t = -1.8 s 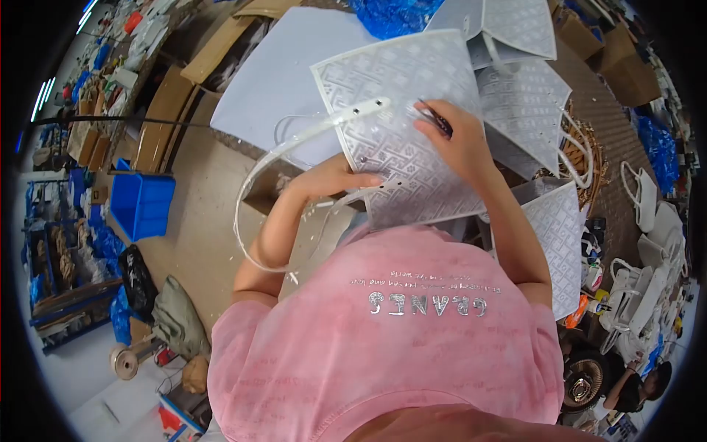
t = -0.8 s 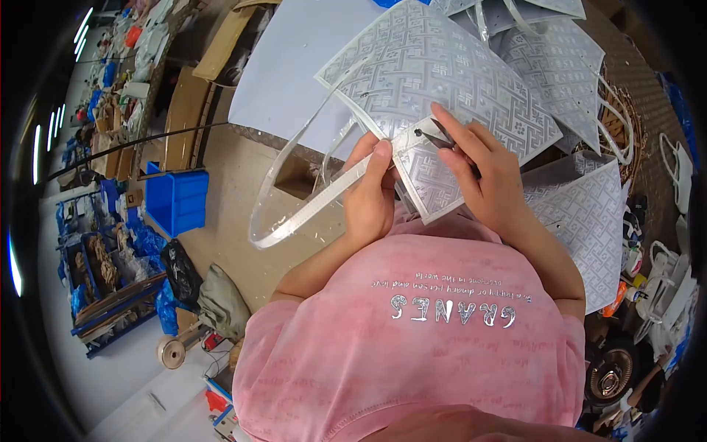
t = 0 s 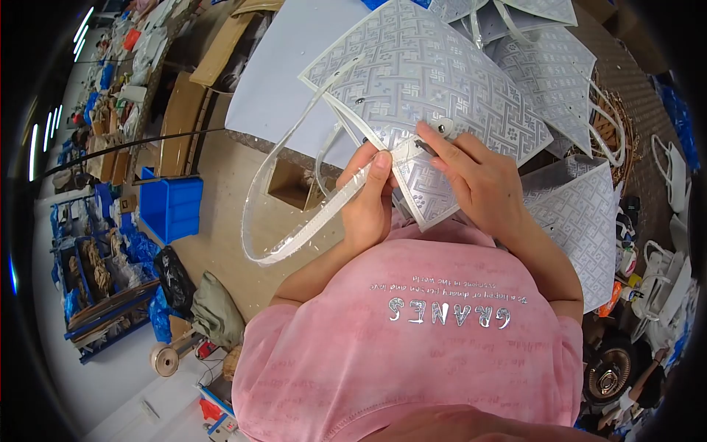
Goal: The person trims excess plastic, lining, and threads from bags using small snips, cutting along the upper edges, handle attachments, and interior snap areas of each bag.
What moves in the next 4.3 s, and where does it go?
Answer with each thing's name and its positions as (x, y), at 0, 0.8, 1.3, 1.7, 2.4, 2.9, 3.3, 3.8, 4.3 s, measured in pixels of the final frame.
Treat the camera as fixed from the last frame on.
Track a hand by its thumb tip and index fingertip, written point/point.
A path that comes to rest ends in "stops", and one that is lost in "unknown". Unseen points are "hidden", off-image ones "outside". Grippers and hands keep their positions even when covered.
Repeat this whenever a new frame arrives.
small dark thread snips: (433, 149) hidden hidden (457, 167) (462, 144) (448, 155) (444, 155) hidden hidden
left hand: (380, 152)/(391, 134) (385, 149)/(397, 136) (387, 151)/(401, 136) (396, 154)/(407, 138) stops
right hand: (442, 164)/(425, 128) (444, 161)/(424, 131) (441, 164)/(422, 133) (431, 167)/(426, 141) (450, 139)/(445, 119) (459, 169)/(445, 135) (461, 169)/(442, 137) (457, 166)/(439, 136) (456, 165)/(437, 137)

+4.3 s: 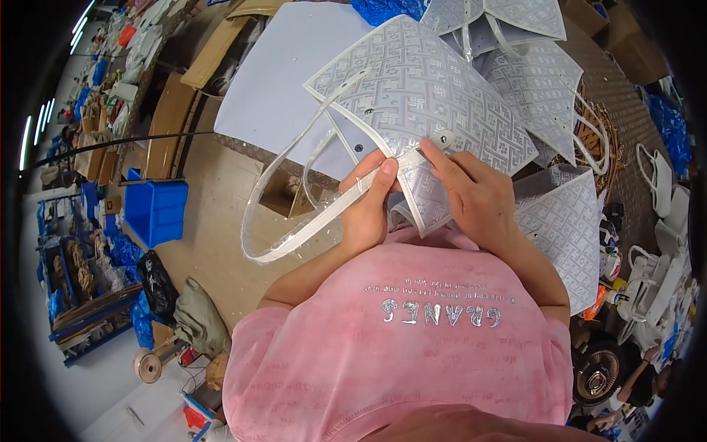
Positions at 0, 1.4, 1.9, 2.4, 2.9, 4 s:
white patterned tote bag: (420, 106) (448, 96) (450, 102) (430, 100) (415, 87) (423, 100)
small dark thread snips: hidden hidden (448, 150) (430, 136) (396, 138) (425, 124)
left hand: (390, 161)/(401, 147) (369, 142)/(375, 135) (314, 64)/(343, 62) (360, 138)/(356, 107) (358, 140)/(360, 110) (369, 130)/(367, 101)
right hand: (446, 172)/(428, 145) outside (443, 156)/(427, 111) (416, 136)/(403, 95) (399, 149)/(385, 110) (427, 137)/(404, 102)

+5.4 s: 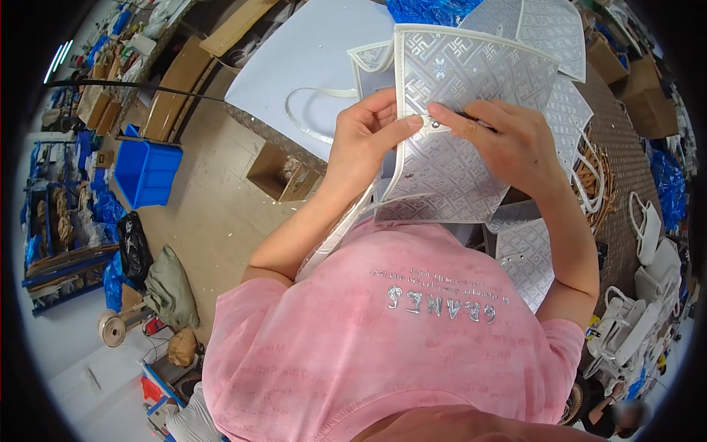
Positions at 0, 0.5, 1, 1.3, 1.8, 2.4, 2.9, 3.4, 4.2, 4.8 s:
white patterned tote bag: (464, 99) (461, 108) (447, 105) (408, 85) (397, 86) (402, 83) (403, 84) (402, 115) (396, 129) (422, 129)
small dark thread snips: (470, 117) (471, 121) (439, 129) (411, 122) hidden hidden hidden hidden hidden (449, 193)
left hand: (417, 124)/(420, 94) (419, 124)/(423, 98) (404, 109)/(399, 90) (393, 114)/(377, 105) (392, 123)/(369, 113) (394, 122)/(372, 113) (394, 121)/(374, 112) (356, 128)/(362, 112) (400, 190)/(401, 182) (413, 186)/(418, 172)
right hand: (475, 133)/(439, 110) (482, 131)/(442, 117) (441, 139)/(436, 99) (417, 137)/(413, 98) (412, 143)/(405, 107) (414, 141)/(402, 105) (419, 139)/(404, 104) (470, 133)/(484, 116) (467, 141)/(471, 119) (439, 204)/(436, 175)

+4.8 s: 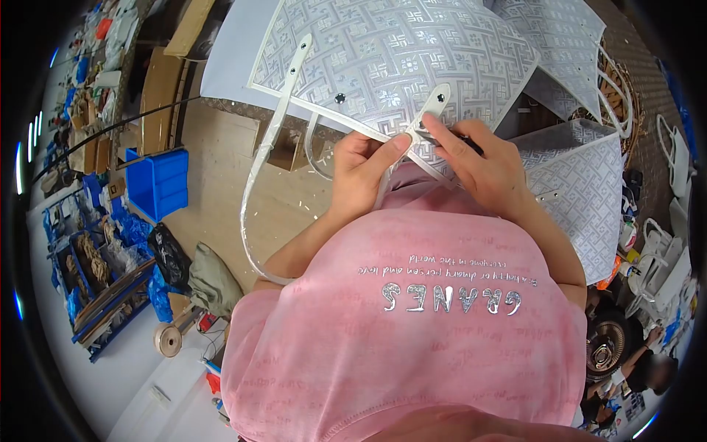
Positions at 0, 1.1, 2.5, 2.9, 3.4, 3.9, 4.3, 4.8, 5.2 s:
white patterned tote bag: (398, 66) (398, 61) (396, 60) (398, 58) (396, 58) (397, 50) (397, 82) (365, 35) (387, 25)
small dark thread snips: (453, 140) (464, 149) (460, 147) (461, 148) (464, 149) (466, 145) (517, 98) (604, 5) hidden
right hand: (444, 154)/(429, 121) (448, 154)/(435, 124) (450, 155)/(434, 127) (444, 154)/(431, 126) (450, 155)/(430, 129) (454, 148)/(445, 112) (475, 74)/(488, 51) unknown

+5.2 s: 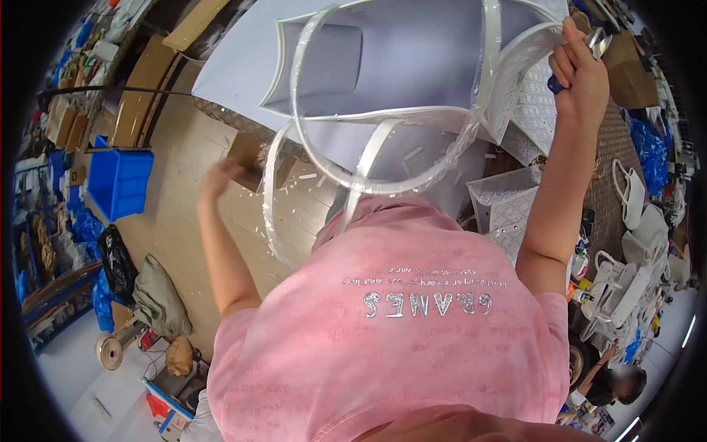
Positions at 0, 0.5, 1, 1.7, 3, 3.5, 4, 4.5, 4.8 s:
white patterned tote bag: (414, 66) (410, 97) (420, 113) (444, 110) (407, 126) (414, 131) (426, 109) (506, 124) (550, 146)
small dark thread snips: (581, 57) (604, 175) (634, 229) (578, 157) (575, 336) (590, 309) (555, 224) (545, 178) (538, 152)
left hand: (239, 167)/(236, 158) (336, 156)/(340, 130) (367, 179)/(358, 141) (357, 155)/(338, 114) (366, 111)/(374, 94) (387, 82)/(360, 60) (393, 53)/(386, 39) (444, 74)/(438, 42) (491, 118)/(486, 69)
right hand: (571, 27)/(570, 37) (603, 166)/(588, 153) (624, 229)/(613, 201) (607, 117)/(606, 134) (596, 373)/(581, 361) (628, 334)/(614, 326) (540, 229)/(527, 254) (487, 173)/(469, 161) (533, 155)/(551, 108)

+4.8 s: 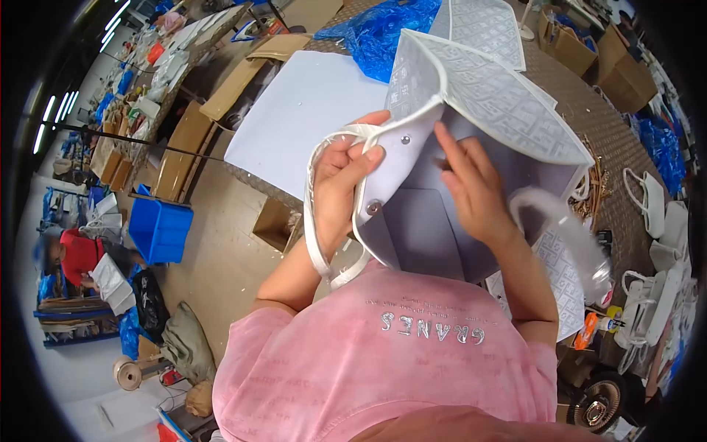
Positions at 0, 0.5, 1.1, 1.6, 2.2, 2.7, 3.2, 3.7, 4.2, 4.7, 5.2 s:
white patterned tote bag: (453, 155) (465, 150) (465, 150) (477, 166) (463, 157) (470, 151) (472, 135) (488, 144) (480, 174) (460, 171) (472, 138)
small dark thread snips: (444, 165) (435, 148) (454, 148) (533, 207) (576, 210) (576, 206) (588, 188) (620, 99) (619, 141) (584, 122) (579, 111)
left hand: (379, 148)/(380, 114) (392, 149)/(400, 117) (397, 147)/(404, 119) (404, 157)/(409, 127) (428, 207)/(449, 182) (448, 64)/(448, 42) (539, 195)/(553, 162) (569, 129)/(574, 68) (561, 111)/(587, 86) (515, 81)/(514, 75) (523, 15)/(538, 9)
right hand: (444, 169)/(443, 122) (444, 156)/(433, 134) (455, 155)/(430, 140) (501, 184)/(507, 171) (552, 189)/(567, 202) (552, 183)/(568, 199) (569, 162)/(583, 179) (596, 78)/(613, 95) (589, 125)/(610, 135) (546, 121)/(570, 126) (558, 108)/(567, 91)

